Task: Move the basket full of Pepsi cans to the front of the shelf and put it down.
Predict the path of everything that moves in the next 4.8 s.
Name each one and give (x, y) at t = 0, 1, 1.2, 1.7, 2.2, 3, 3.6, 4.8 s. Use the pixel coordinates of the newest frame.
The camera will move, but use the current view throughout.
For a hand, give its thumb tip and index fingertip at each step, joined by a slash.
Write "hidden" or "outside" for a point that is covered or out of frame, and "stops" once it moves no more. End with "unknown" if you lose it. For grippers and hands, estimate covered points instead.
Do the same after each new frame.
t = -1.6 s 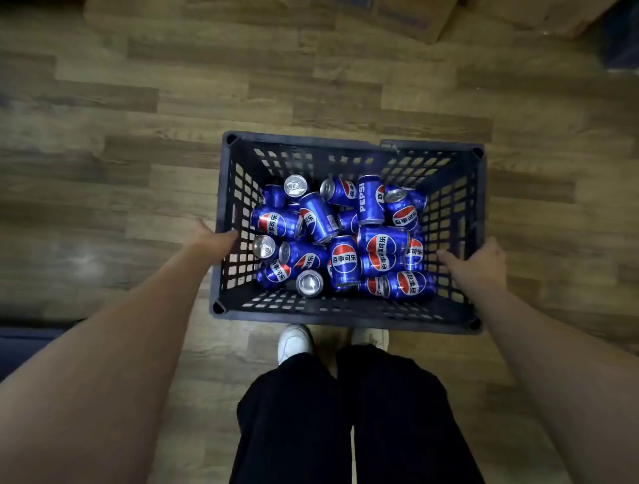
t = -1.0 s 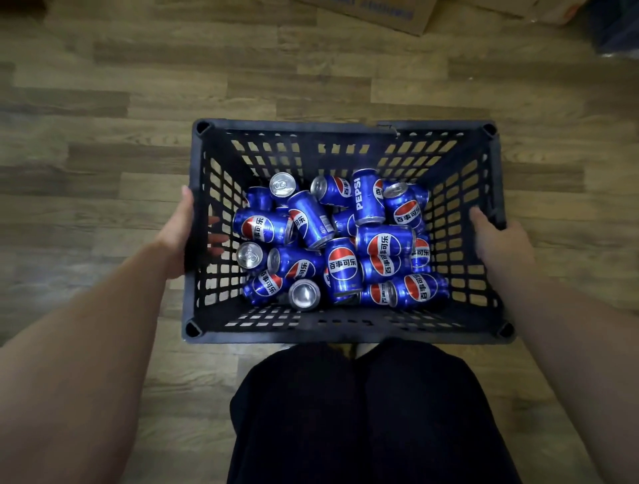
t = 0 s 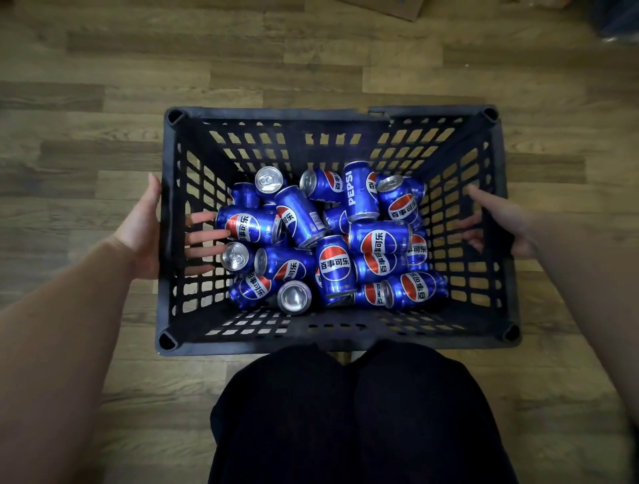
black plastic basket: (337, 230) (340, 228) (337, 236) (280, 313) hidden hidden hidden hidden
blue Pepsi can: (301, 216) (300, 216) (298, 221) (224, 278) hidden hidden hidden hidden
blue Pepsi can: (361, 192) (360, 192) (359, 194) (324, 209) hidden hidden hidden hidden
blue Pepsi can: (249, 226) (249, 225) (245, 232) (126, 318) hidden hidden hidden hidden
blue Pepsi can: (335, 266) (335, 267) (333, 272) (296, 374) hidden hidden hidden hidden
left hand: (154, 172)/(218, 217) (158, 168)/(216, 225) (155, 178)/(207, 236) outside unknown
right hand: (463, 187)/(454, 227) (464, 187)/(451, 210) (463, 191)/(453, 213) (556, 166)/(508, 221) unknown

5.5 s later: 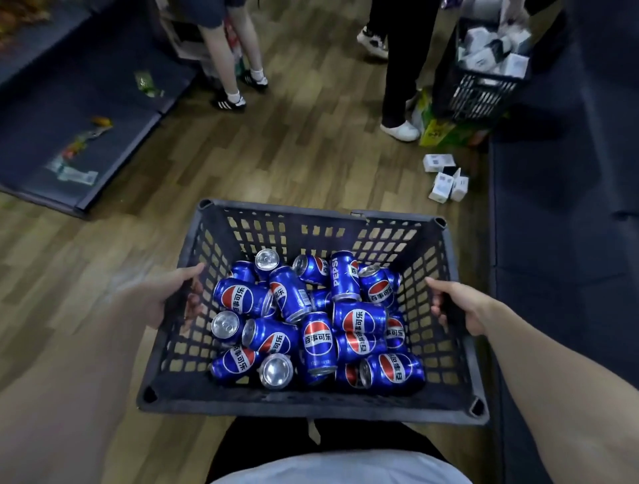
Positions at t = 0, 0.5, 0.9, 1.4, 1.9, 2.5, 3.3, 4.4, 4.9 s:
black plastic basket: (318, 307) (273, 173) (277, 120) (312, 43) (317, 17) (323, 11) outside outside outside
blue Pepsi can: (290, 293) (257, 161) (262, 113) (296, 40) (306, 15) (311, 10) outside outside outside
blue Pepsi can: (344, 276) (305, 161) (305, 116) (332, 42) (336, 19) (337, 14) outside outside outside
blue Pepsi can: (244, 297) (220, 157) (231, 106) (268, 35) (283, 9) (291, 5) outside outside outside
blue Pepsi can: (318, 343) (272, 203) (273, 150) (309, 70) (314, 41) (319, 33) (344, 14) outside outside
left hand: (207, 268)/(197, 290) (193, 129)/(188, 142) (208, 74)/(211, 96) (248, 20)/(248, 25) outside outside outside outside outside
right hand: (424, 281)/(440, 298) (369, 174)/(363, 181) (361, 122)/(352, 133) (383, 39)/(376, 45) (377, 21)/(372, 21) (373, 17)/(368, 18) outside outside outside

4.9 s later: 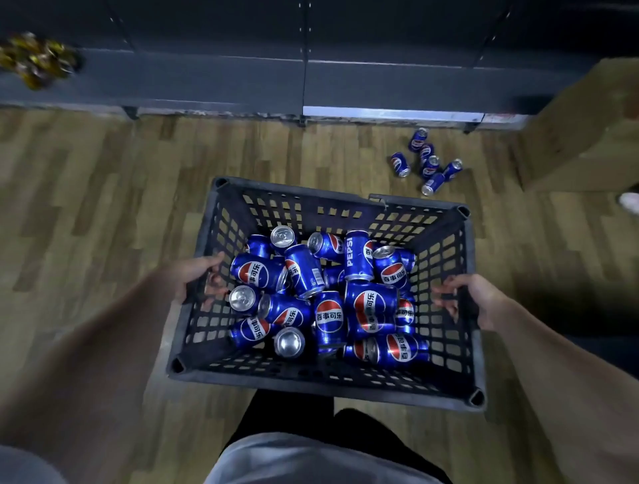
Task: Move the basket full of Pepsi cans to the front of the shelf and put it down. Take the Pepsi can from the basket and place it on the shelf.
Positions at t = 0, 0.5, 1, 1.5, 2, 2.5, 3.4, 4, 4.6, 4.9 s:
black plastic basket: (332, 292) (354, 156) (360, 106) (347, 108) (341, 121) (343, 132) stops
blue Pepsi can: (305, 270) (329, 126) (342, 75) (331, 80) (329, 99) (332, 112) (330, 113) (330, 113) (330, 113) (328, 121)
blue Pepsi can: (359, 256) (374, 124) (376, 76) (360, 79) (353, 97) (352, 111) (353, 113) (353, 113) (353, 113) (352, 121)
blue Pepsi can: (260, 272) (288, 145) (307, 99) (302, 103) (306, 116) (309, 127) stops
blue Pepsi can: (329, 319) (347, 197) (356, 141) (346, 137) (340, 145) (341, 153) stops
left hand: (228, 256)/(219, 273) (264, 117)/(259, 129) (289, 77)/(286, 80) (286, 86)/(281, 88) (293, 102)/(290, 106) (297, 115)/(294, 119) (292, 102)/(293, 121) (331, 96)/(314, 101) (337, 118)/(327, 128) (333, 127)/(323, 136)
right hand: (447, 287)/(441, 287) (450, 148)/(446, 149) (438, 93)/(435, 89) (412, 91)/(409, 89) (394, 109)/(391, 107) (390, 120)/(389, 120) (390, 114)/(390, 122) (359, 109)/(371, 104) (347, 115)/(363, 121) (346, 122)/(359, 132)

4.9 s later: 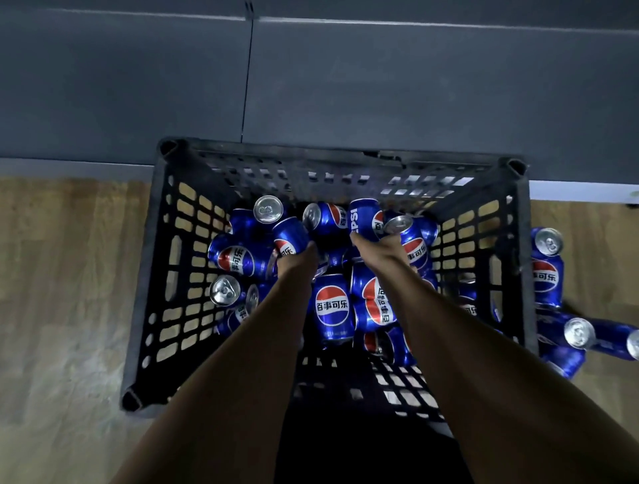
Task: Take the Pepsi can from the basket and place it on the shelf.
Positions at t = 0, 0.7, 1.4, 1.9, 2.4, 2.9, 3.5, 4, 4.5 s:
blue Pepsi can: (296, 245) (294, 245) (280, 241) hidden hidden hidden hidden hidden hidden
blue Pepsi can: (366, 226) (362, 225) (371, 210) hidden hidden hidden hidden hidden hidden
left hand: (313, 245)/(290, 255) (316, 227)/(296, 249) (317, 230)/(275, 247) unknown
right hand: (350, 229)/(382, 240) (341, 222)/(378, 240) (335, 219)/(373, 218) unknown

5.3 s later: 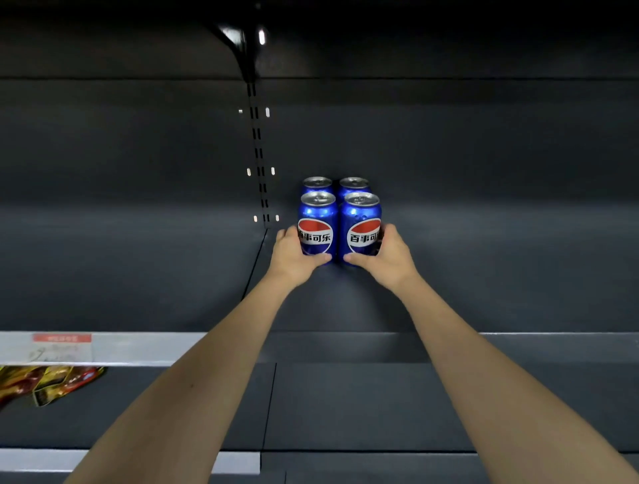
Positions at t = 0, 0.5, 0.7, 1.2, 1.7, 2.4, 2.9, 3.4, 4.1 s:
left hand: (328, 255)/(304, 231) (329, 253)/(307, 228) (329, 253)/(304, 229) (332, 252)/(303, 228) (357, 288)/(339, 268) outside outside outside outside
right hand: (346, 256)/(369, 230) (345, 254)/(369, 226) (344, 252)/(370, 226) (342, 251)/(375, 224) (362, 274)/(392, 249) outside outside outside outside

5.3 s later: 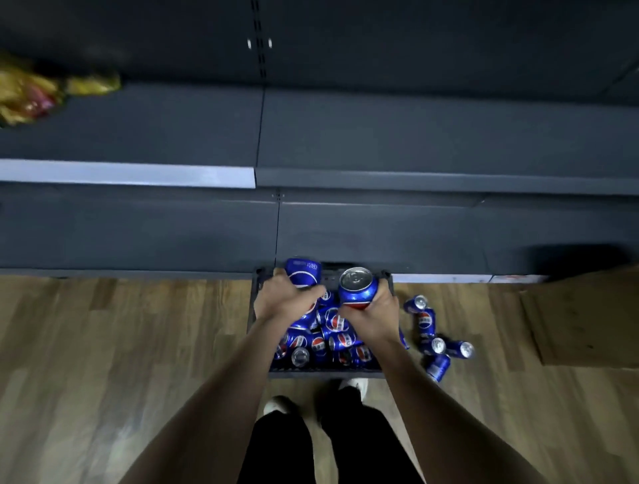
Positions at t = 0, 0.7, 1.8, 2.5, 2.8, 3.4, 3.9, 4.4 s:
blue Pepsi can: (303, 292) (347, 131) outside outside outside outside outside outside
blue Pepsi can: (357, 294) (429, 160) outside outside outside outside outside outside
left hand: (321, 285)/(292, 281) (386, 127)/(324, 108) outside outside outside outside outside outside
right hand: (333, 307)/(362, 290) (380, 163)/(430, 141) outside outside outside outside outside outside

